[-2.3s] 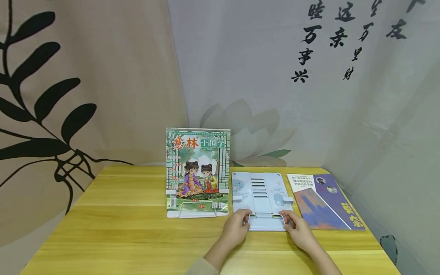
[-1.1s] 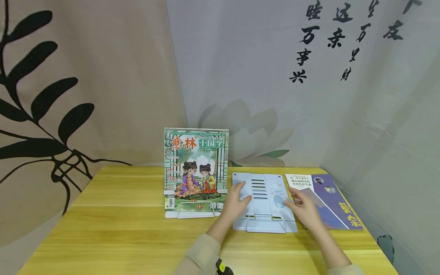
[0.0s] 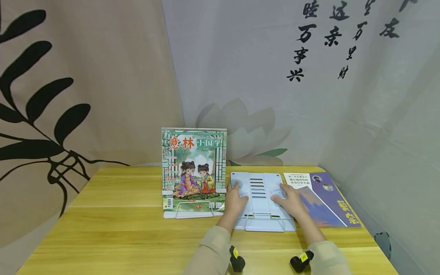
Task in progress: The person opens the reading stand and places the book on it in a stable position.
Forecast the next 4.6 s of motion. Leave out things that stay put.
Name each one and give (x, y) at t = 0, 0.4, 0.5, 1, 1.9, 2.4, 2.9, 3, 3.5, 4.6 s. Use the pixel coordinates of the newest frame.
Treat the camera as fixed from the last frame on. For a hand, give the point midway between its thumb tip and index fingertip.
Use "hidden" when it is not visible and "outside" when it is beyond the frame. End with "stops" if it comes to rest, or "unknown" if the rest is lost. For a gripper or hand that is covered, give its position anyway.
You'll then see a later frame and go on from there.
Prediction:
light blue folding reading stand: (259, 199) (259, 198) (260, 198) (262, 198) (265, 197) (266, 197) (268, 198) (269, 198) (271, 201) (280, 208)
left hand: (238, 189) (237, 188) (237, 188) (240, 182) (242, 179) (238, 179) (242, 186) (244, 189) (256, 201) (263, 212)
right hand: (272, 189) (273, 188) (273, 188) (277, 184) (285, 181) (284, 176) (281, 169) (280, 167) (275, 161) (277, 164)

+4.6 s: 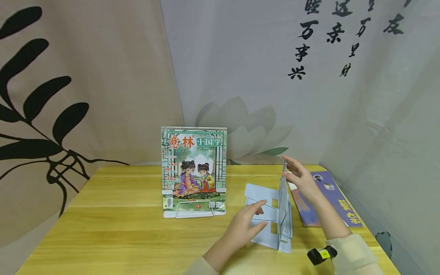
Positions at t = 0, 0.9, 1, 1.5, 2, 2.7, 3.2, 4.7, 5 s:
left hand: (263, 212) (251, 218) (251, 219) (251, 220) (250, 220) (249, 219) (249, 219) (267, 209) (272, 209)
right hand: (278, 164) (277, 162) (278, 162) (278, 162) (275, 162) (260, 164) (252, 166) (256, 161) (253, 163)

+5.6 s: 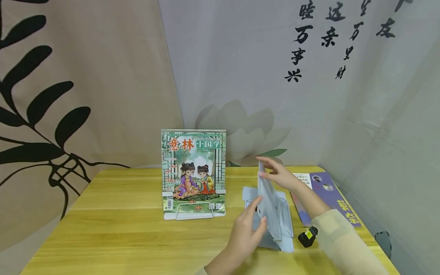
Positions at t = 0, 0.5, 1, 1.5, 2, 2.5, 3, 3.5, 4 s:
light blue folding reading stand: (270, 207) (268, 210) (267, 212) (267, 213) (268, 211) (264, 206) (261, 198) (260, 190) (259, 185)
left hand: (260, 206) (251, 205) (245, 199) (242, 193) (242, 187) (242, 181) (240, 173) (239, 165) (238, 160)
right hand: (254, 165) (260, 169) (267, 172) (275, 176) (279, 177) (280, 177) (279, 173) (277, 166) (275, 162)

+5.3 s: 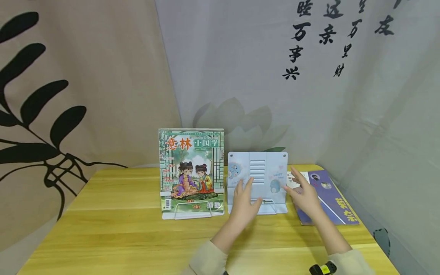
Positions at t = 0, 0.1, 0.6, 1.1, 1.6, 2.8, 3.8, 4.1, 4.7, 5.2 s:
purple and white book: (320, 197) (320, 197) (320, 197) (320, 197) (320, 197) (322, 203) (327, 204) (325, 206) (321, 207) (310, 205)
left hand: (252, 186) (255, 189) (275, 206) (292, 214) (299, 212) (303, 218) (301, 219) (297, 218) (288, 203) (275, 194)
right hand: (283, 177) (286, 180) (303, 194) (324, 199) (333, 200) (333, 208) (339, 207) (345, 204) (344, 203) (334, 198)

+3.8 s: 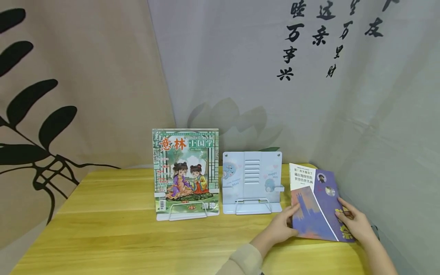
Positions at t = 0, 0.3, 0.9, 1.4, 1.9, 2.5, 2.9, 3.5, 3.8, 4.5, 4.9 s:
purple and white book: (320, 202) (318, 204) (314, 205) (304, 204) (289, 186) (271, 166) (264, 156) (257, 149) (257, 152) (255, 162) (254, 166)
left hand: (295, 218) (291, 217) (282, 202) (269, 193) (255, 180) (240, 159) (234, 150) (230, 145) (229, 147) (228, 156) (227, 161)
right hand: (332, 205) (337, 203) (337, 201) (327, 196) (312, 180) (294, 157) (286, 147) (279, 141) (277, 145) (275, 154) (273, 158)

